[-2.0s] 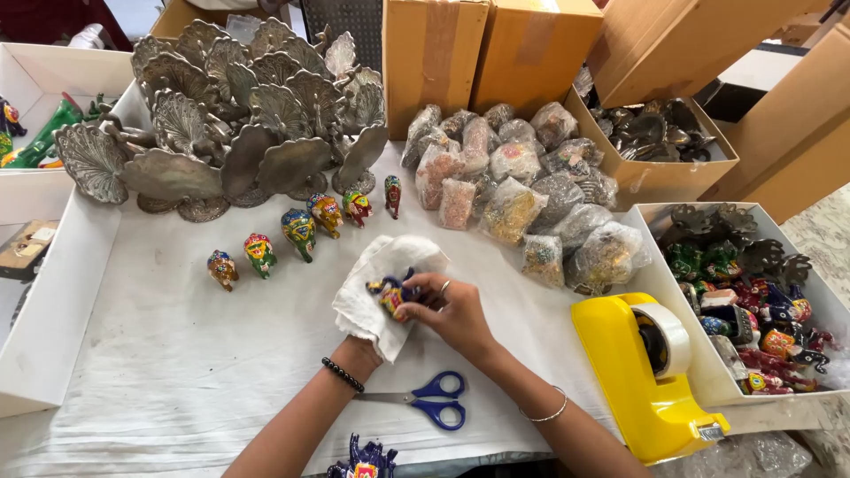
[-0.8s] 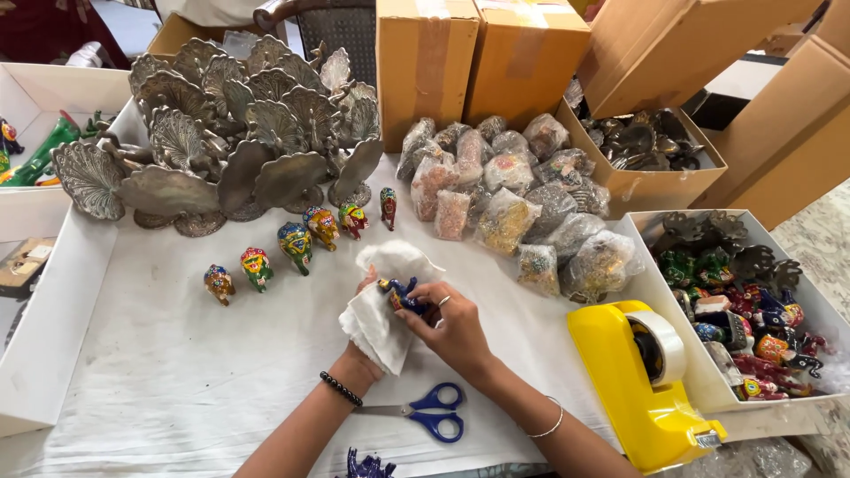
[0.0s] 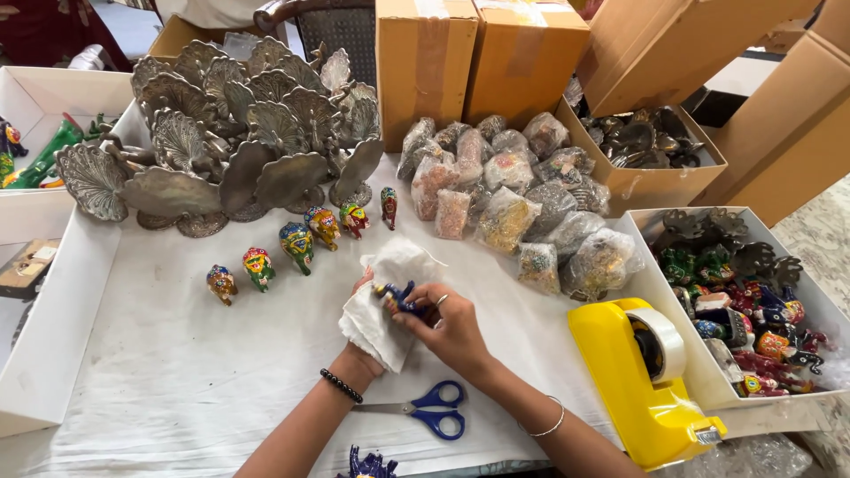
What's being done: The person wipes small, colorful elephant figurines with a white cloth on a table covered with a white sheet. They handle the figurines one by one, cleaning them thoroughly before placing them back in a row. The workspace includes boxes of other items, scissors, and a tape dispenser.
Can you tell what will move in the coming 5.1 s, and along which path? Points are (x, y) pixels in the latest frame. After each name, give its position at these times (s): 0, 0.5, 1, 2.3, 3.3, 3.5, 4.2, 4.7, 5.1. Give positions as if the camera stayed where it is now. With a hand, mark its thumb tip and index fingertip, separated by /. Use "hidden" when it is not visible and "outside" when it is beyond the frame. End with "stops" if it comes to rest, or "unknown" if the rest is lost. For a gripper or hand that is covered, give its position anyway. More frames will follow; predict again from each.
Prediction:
small dark blue painted elephant figurine: (402, 300) (394, 301) (405, 297) (396, 306) (397, 300) (400, 306) (408, 301) (400, 318) (394, 319)
left hand: (370, 266)/(407, 268) (365, 268)/(403, 272) (365, 269)/(404, 266) (358, 271)/(400, 266) stops
right hand: (397, 320)/(410, 304) (399, 320)/(410, 305) (415, 304)/(417, 297) (408, 311)/(412, 295) (400, 309)/(403, 275) (403, 322)/(402, 287) (401, 315)/(397, 286) (390, 338)/(386, 303) (396, 345)/(381, 310)

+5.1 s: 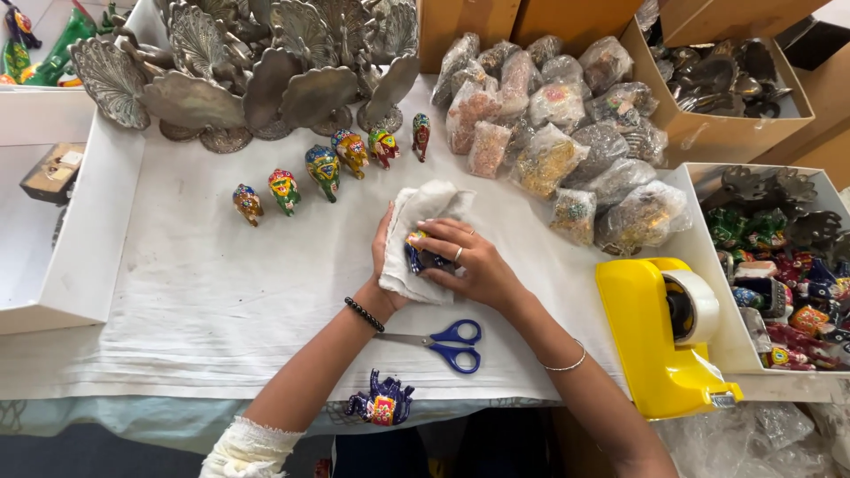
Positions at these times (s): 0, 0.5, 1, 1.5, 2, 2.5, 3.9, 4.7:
small dark blue painted elephant figurine: (426, 252) (428, 247) (440, 235) (438, 247) (429, 259) (428, 249) (441, 247) (439, 254)
white wiping cloth: (420, 242) (425, 242) (426, 242) (425, 245) (427, 244) (430, 241) (427, 240) (439, 229)
right hand: (426, 278)/(414, 242) (428, 268)/(420, 234) (435, 252)/(437, 219) (429, 267)/(427, 226) (422, 281)/(418, 243) (422, 274)/(414, 248) (431, 264)/(427, 230) (429, 274)/(425, 238)

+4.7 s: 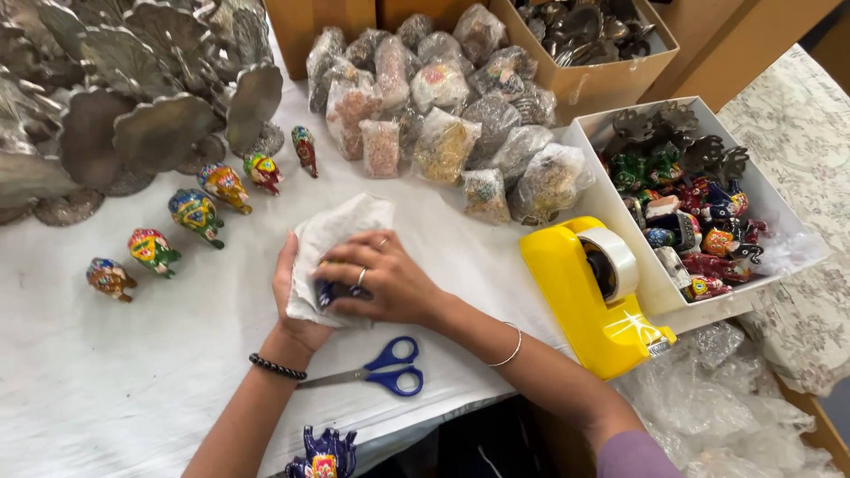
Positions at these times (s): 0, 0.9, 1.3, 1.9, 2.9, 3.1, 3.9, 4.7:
small dark blue painted elephant figurine: (339, 285) (331, 268) (343, 239) (322, 262) (344, 237) (315, 277) (331, 267) (326, 274)
left hand: (289, 232)/(339, 222) (287, 230)/(330, 223) (295, 234)/(341, 223) (289, 236)/(334, 233) (266, 238)/(334, 222) (266, 237)/(328, 227) (281, 235)/(328, 221) (277, 235)/(337, 229)
right hand: (334, 310)/(318, 274) (332, 299)/(314, 268) (357, 235)/(344, 215) (330, 290)/(317, 244) (331, 259)/(334, 218) (320, 305)/(303, 269) (332, 295)/(321, 259) (330, 300)/(316, 274)

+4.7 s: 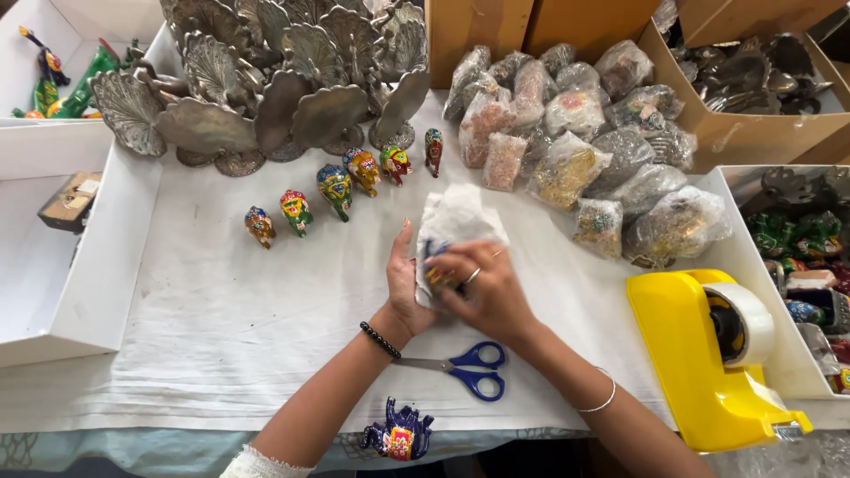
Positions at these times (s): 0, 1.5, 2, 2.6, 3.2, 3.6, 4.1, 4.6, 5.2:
small dark blue painted elephant figurine: (442, 267) (432, 263) (458, 240) (434, 270) (464, 237) (465, 236) (454, 259) (441, 261) (451, 268)
white wiping cloth: (456, 239) (451, 236) (444, 248) (451, 237) (445, 254) (448, 255) (449, 242) stops
left hand: (404, 223)/(456, 229) (399, 222)/(454, 228) (403, 220)/(457, 226) (404, 230)/(451, 234) (404, 221)/(456, 223) (406, 225)/(454, 224) (405, 223)/(452, 225) (416, 223)/(456, 228) (436, 226)/(461, 234)
right hand: (439, 292)/(434, 264) (434, 290)/(428, 263) (455, 265)/(461, 256) (433, 296)/(434, 277) (455, 256)/(463, 232) (458, 254)/(461, 227) (447, 283)/(444, 259) (437, 281)/(437, 258) (439, 286)/(453, 258)

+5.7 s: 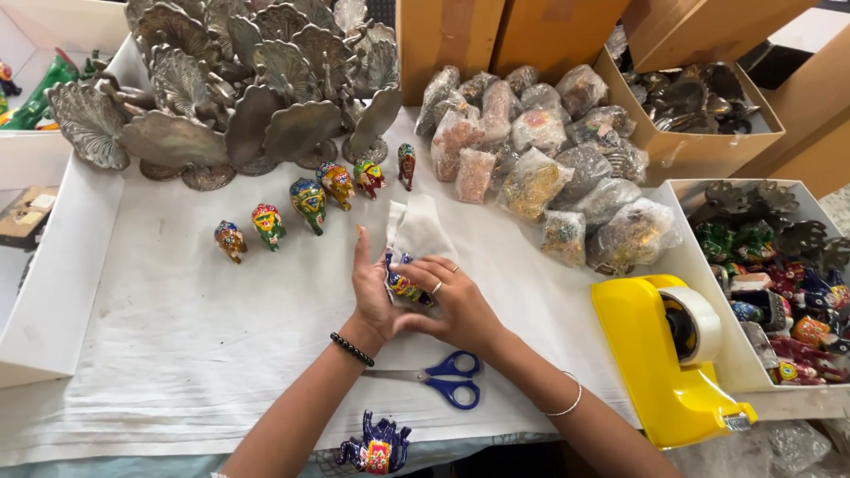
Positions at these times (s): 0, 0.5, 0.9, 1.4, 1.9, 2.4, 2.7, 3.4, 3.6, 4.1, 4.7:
small dark blue painted elephant figurine: (406, 281) (414, 287) (407, 301) (405, 296) (410, 289) (435, 249) (402, 270) (400, 275) (401, 275) (404, 280) (420, 250)
white wiping cloth: (417, 244) (416, 249) (418, 248) (417, 245) (411, 245) (402, 285) (404, 282) (403, 285) (405, 290) (413, 261) (412, 272)
left hand: (356, 230)/(416, 232) (351, 232)/(411, 228) (352, 233)/(408, 231) (352, 234)/(406, 228) (348, 236)/(404, 227) (369, 246)/(400, 234) (372, 240)/(396, 244) (391, 248)/(405, 253) (388, 247)/(405, 250) (385, 235)/(417, 237) (390, 231)/(425, 229)
right hand: (400, 326)/(397, 268) (416, 311)/(402, 272) (408, 322)/(392, 289) (410, 317)/(396, 289) (408, 305)/(407, 281) (442, 260)/(435, 225) (398, 301)/(395, 250) (403, 305)/(403, 262) (402, 304)/(405, 262) (407, 311)/(404, 267) (422, 283)/(420, 247)

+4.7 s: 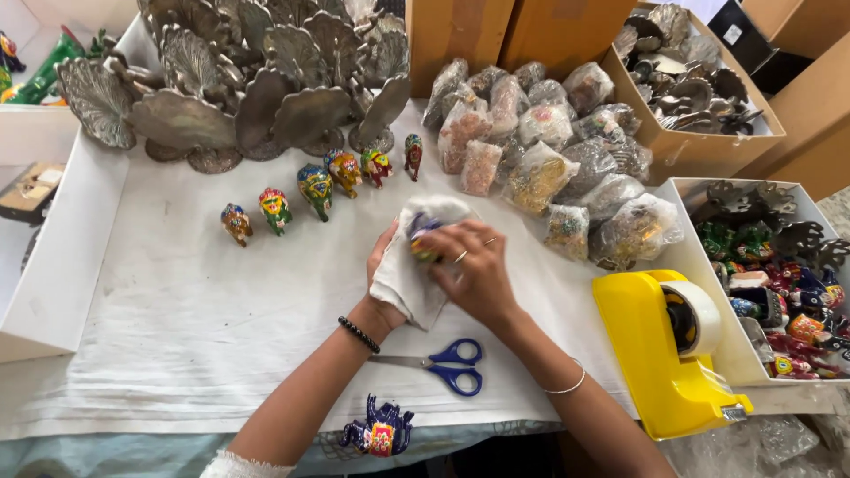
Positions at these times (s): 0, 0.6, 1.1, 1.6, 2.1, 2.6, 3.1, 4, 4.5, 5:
small dark blue painted elephant figurine: (426, 240) (410, 269) (413, 259) (450, 230) (452, 231) (443, 236) (425, 253) (407, 273) (405, 259) (419, 244)
left hand: (396, 221)/(431, 220) (382, 219)/(429, 224) (380, 223)/(435, 224) (381, 221)/(436, 223) (381, 218)/(432, 218) (378, 217)/(432, 216) (375, 220)/(425, 219) (361, 220)/(423, 219) (361, 217)/(418, 203) (364, 219)/(416, 201)
right hand: (427, 273)/(426, 237) (418, 301)/(408, 276) (418, 288)/(409, 258) (440, 252)/(447, 217) (440, 249)/(450, 218) (439, 256)/(438, 231) (424, 277)/(418, 256) (411, 295)/(403, 270) (412, 283)/(400, 263) (421, 269)/(410, 244)

